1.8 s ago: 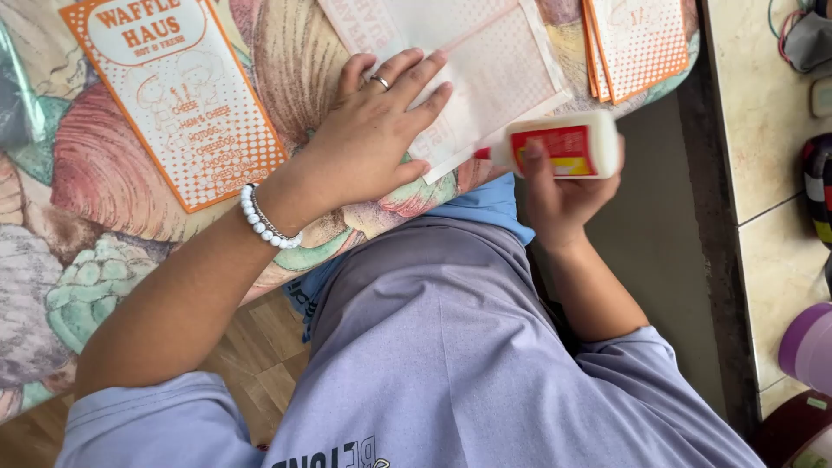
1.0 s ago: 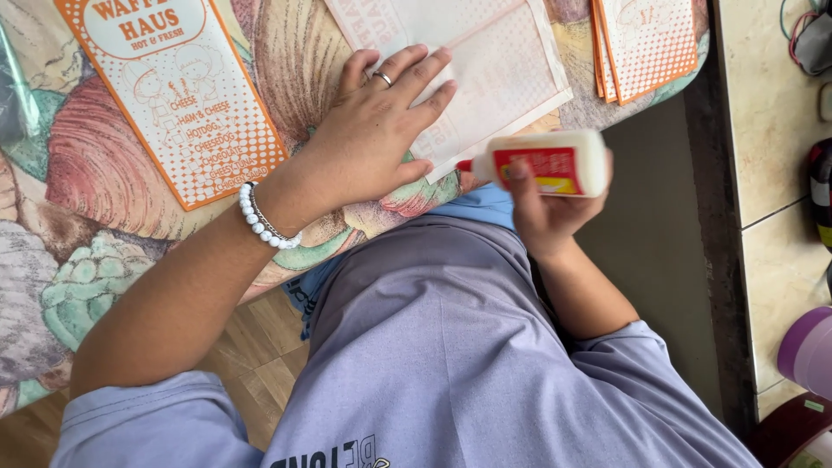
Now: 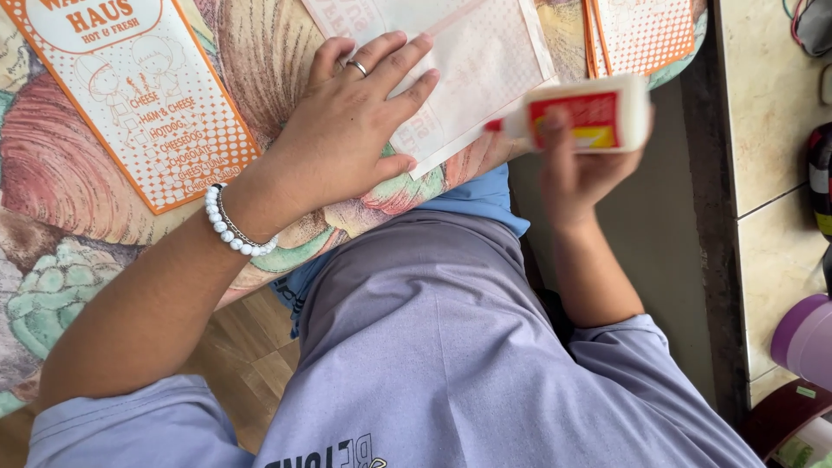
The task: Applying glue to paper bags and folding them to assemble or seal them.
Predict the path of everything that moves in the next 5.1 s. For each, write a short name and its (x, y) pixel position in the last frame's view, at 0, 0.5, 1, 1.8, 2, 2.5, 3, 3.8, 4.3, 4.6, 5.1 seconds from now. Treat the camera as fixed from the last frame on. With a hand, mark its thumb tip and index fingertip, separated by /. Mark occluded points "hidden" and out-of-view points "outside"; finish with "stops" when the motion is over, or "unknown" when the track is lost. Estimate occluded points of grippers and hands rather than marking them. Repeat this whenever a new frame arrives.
white glue bottle with red tip: (577, 117) (615, 103) (608, 104) (744, 60) (831, 90) (797, 121) (803, 125) stops
orange and white Waffle Haus paper bag: (439, 52) (442, 52) (441, 48) (436, 36) (454, 26) (435, 22) (433, 25) (427, 21) (469, 70) (475, 84) (523, 128)
left hand: (406, 167)/(432, 79) (407, 166)/(433, 80) (407, 166)/(434, 78) (420, 154)/(444, 69) (410, 21)/outside (393, 17)/outside (391, 34)/outside (384, 50)/outside outside (440, 56)/outside (475, 150)/(453, 145)
right hand: (556, 110)/(604, 106) (596, 91)/(654, 85) (591, 92)/(625, 95) (751, 52)/(740, 42) outside/(824, 75) (815, 103)/outside outside outside (582, 40)/(580, 10) (666, 64)/(667, 35) (565, 125)/outside

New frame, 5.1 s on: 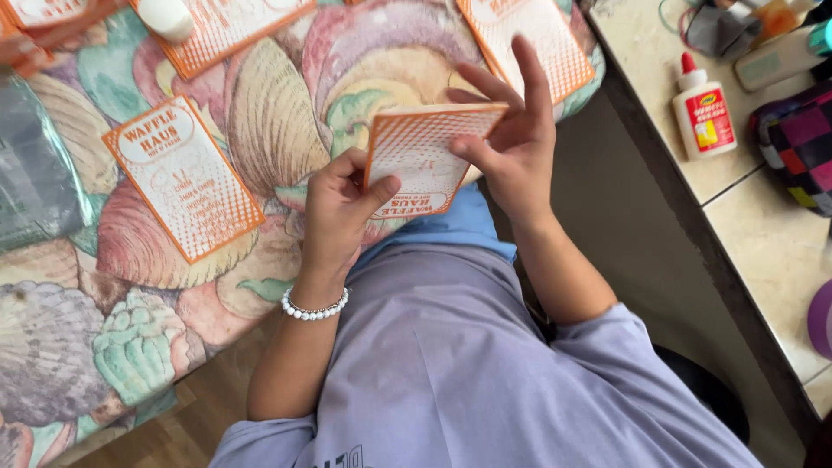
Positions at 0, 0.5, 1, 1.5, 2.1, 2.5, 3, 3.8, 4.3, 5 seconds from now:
orange and white Waffle Haus paper bag: (425, 156) (403, 188) (401, 196) (380, 206) (412, 191) (443, 180) (437, 173) (380, 163) (362, 177) (379, 165)
left hand: (398, 179)/(384, 178) (358, 171)/(350, 161) (341, 180)/(341, 175) (366, 195)/(357, 187) (359, 212)/(349, 138) (367, 161)/(370, 157) (340, 157)/(356, 152) (339, 200)/(319, 162) (376, 220)/(348, 175) (356, 223)/(327, 181)
right hand: (452, 147)/(521, 41) (430, 159)/(512, 53) (434, 154)/(463, 105) (374, 188)/(381, 172) (453, 188)/(471, 93) (527, 162)/(595, 60) (522, 133)/(609, 56) (393, 105)/(393, 96) (363, 186)/(352, 143) (460, 111)/(460, 89)

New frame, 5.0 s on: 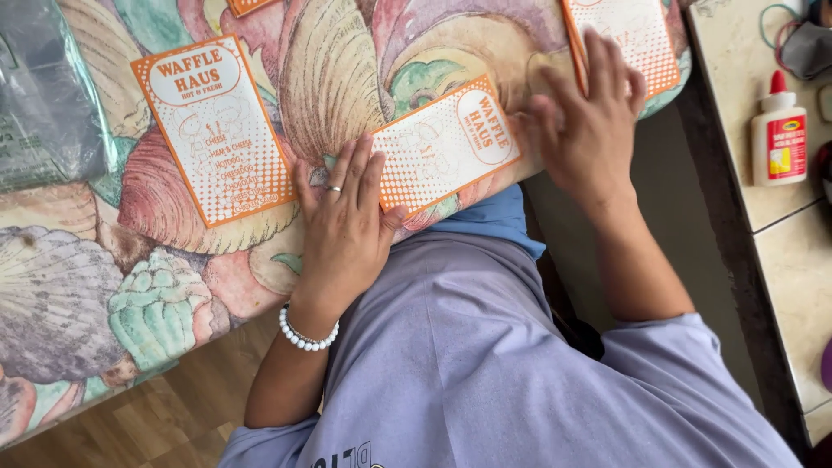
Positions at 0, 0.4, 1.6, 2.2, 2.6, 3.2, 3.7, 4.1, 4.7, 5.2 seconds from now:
white glue bottle with red tip: (779, 139) (779, 139) (779, 139) (779, 139) (779, 139) (779, 139) (779, 139) (776, 134) outside (452, 164)
orange and white Waffle Haus paper bag: (439, 147) (511, 149) (604, 36) stops
orange and white Waffle Haus paper bag: (214, 131) (214, 131) (295, 112) (289, 97) (456, 62) (400, 80) (431, 79) (435, 77) (432, 67) (424, 69)
left hand: (408, 206)/(382, 156) (407, 234)/(387, 192) (340, 190)/(288, 150) (347, 199)/(299, 155) (344, 131)/(319, 50) (354, 148)/(355, 153) (383, 168)/(395, 127) (391, 156)/(389, 99) (388, 150)/(383, 84) (398, 172)/(393, 104)
right hand: (539, 102)/(540, 76) (539, 162)/(616, 102) (349, 175)/(369, 107) (341, 141)/(331, 79) (456, 104)/(477, 90) (436, 171)/(440, 110) (694, 100)/(759, 51) (726, 161)/(796, 117) outside (429, 164)/(465, 143)

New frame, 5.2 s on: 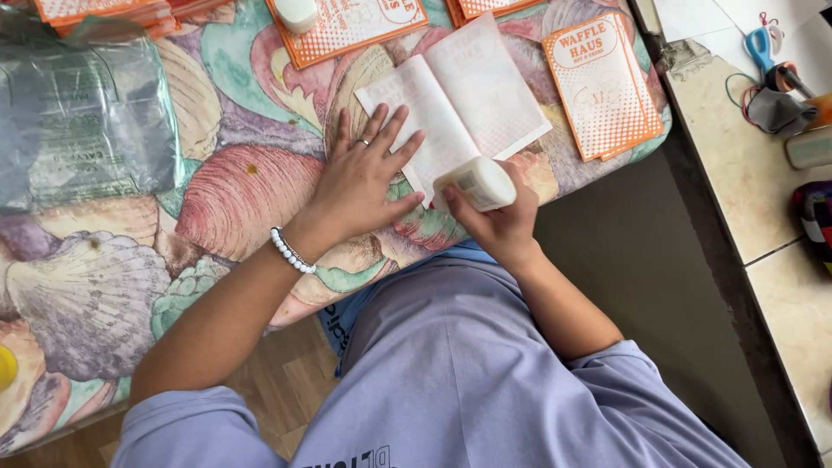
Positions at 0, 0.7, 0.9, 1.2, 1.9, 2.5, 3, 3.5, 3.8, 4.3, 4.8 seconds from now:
white glue bottle with red tip: (474, 186) (495, 170) (475, 180) (492, 170) (475, 181) (519, 146) (530, 140) (663, 136) (711, 130) (667, 124) (517, 153)
orange and white Waffle Haus paper bag: (452, 109) (450, 110) (450, 110) (449, 109) (451, 110) (451, 113) (456, 112) (440, 111) (440, 100) (443, 95) (411, 94)
left hand: (425, 195)/(423, 139) (424, 197)/(421, 133) (425, 197)/(422, 131) (424, 198)/(423, 132) (427, 197)/(422, 132) (425, 197)/(423, 132) (423, 199)/(422, 134) (425, 177)/(422, 134) (428, 156)/(414, 104) (444, 150)/(449, 102) (420, 175)/(419, 140)
right hand: (453, 188)/(484, 171) (484, 168)/(514, 166) (465, 178)/(498, 173) (491, 167)/(516, 162) (474, 179)/(501, 174) (529, 140)/(550, 150) (532, 144)/(566, 138) (672, 137)/(706, 135) (704, 131)/(724, 130) (638, 128)/(653, 126) (483, 159)/(510, 143)

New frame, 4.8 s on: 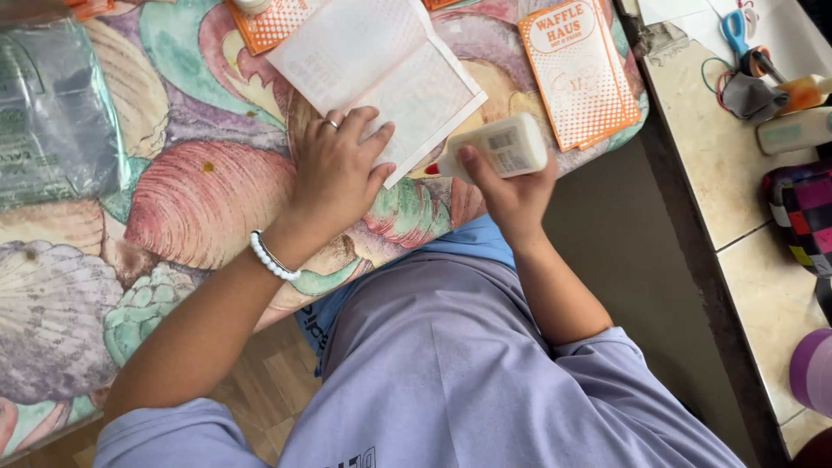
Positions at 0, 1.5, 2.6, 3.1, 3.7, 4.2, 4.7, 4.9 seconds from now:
white glue bottle with red tip: (494, 149) (467, 118) (494, 91) (488, 97) (492, 99) (540, 75) (785, 102) (777, 159)
orange and white Waffle Haus paper bag: (381, 81) (373, 84) (372, 86) (374, 85) (375, 87) (377, 86) (349, 72) (355, 71)
left hand: (394, 168)/(392, 130) (381, 174)/(385, 131) (383, 173)/(385, 128) (383, 172)/(385, 129) (383, 174)/(385, 129) (383, 173)/(385, 128) (310, 90)/(239, 35) (314, 78)/(228, 4)
right hand: (459, 151)/(487, 133) (474, 111)/(496, 117) (511, 80)/(525, 87) (497, 89)/(511, 98) (487, 98)/(499, 109) (527, 66)/(538, 79) (773, 108)/(770, 95) (761, 162)/(800, 152)

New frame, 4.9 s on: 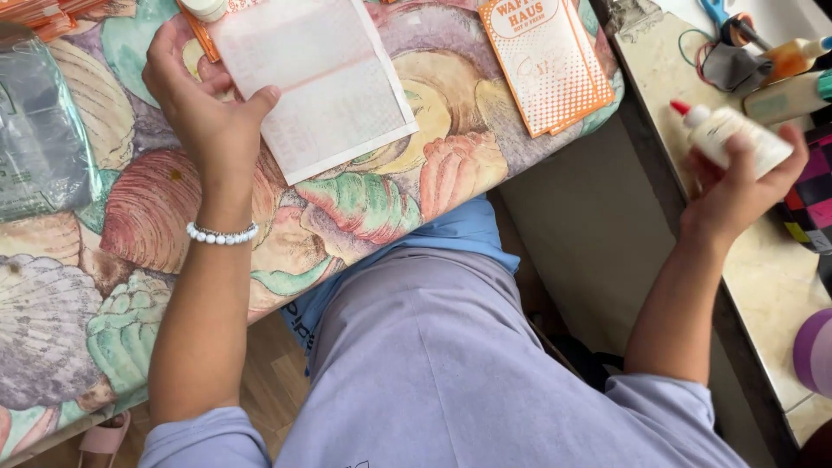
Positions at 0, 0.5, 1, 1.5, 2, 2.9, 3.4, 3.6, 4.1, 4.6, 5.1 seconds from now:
white glue bottle with red tip: (734, 140) (707, 157) stops
orange and white Waffle Haus paper bag: (312, 78) (323, 98) (382, 125) (421, 127) (424, 135) (426, 172) (428, 177) (432, 190) (400, 181) (397, 143) (411, 138)
left hand: (274, 88)/(174, 24) (257, 125)/(161, 54) (319, 187)/(394, 224) (386, 260)/(421, 263) (420, 112)/(400, 60) (389, 142)/(383, 129) (381, 140)/(380, 132) (381, 140)/(378, 135) (385, 147)/(389, 141) (320, 130)/(322, 123) (363, 125)/(333, 64)
right hand: (740, 143)/(782, 130) (744, 160)/(769, 160) (752, 164)/(805, 163) (580, 120)/(611, 97) (499, 30)/outside (462, 119)/(553, 44) (475, 118)/(574, 50) (474, 120)/(562, 50) (406, 139)/(411, 135) (488, 152)/(515, 48) (444, 147)/(440, 62)

